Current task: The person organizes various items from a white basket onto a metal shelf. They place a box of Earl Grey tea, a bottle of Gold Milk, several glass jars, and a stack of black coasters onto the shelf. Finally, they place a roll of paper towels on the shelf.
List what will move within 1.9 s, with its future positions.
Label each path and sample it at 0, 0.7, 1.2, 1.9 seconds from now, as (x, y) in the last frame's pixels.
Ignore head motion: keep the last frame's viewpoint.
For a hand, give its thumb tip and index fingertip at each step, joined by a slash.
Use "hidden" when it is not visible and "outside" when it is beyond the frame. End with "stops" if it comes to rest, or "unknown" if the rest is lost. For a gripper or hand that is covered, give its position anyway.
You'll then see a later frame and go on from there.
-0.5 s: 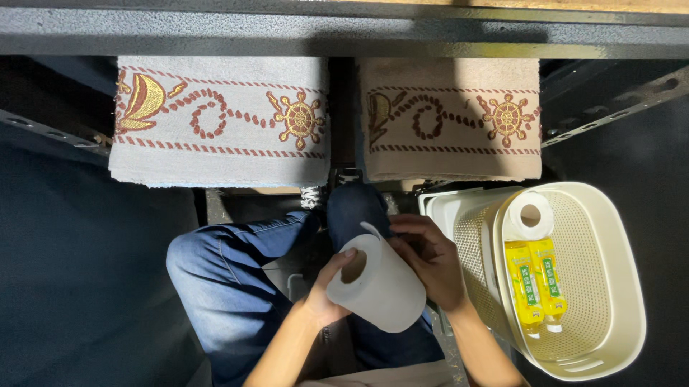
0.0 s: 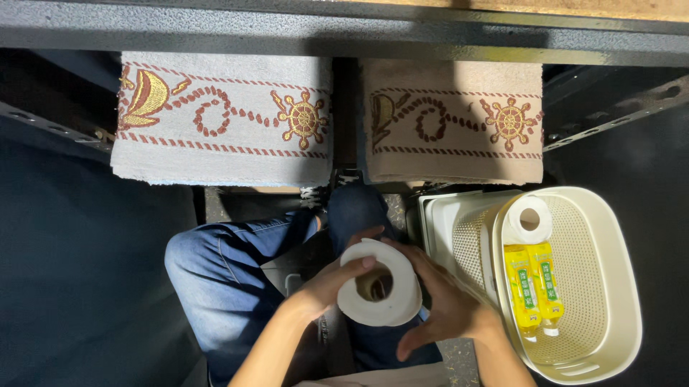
white toilet paper roll: (379, 286) (471, 273) outside outside
left hand: (373, 260)/(381, 232) (466, 340)/(459, 223) outside (507, 68)/outside
right hand: (402, 356)/(387, 242) (472, 333)/(472, 205) outside outside

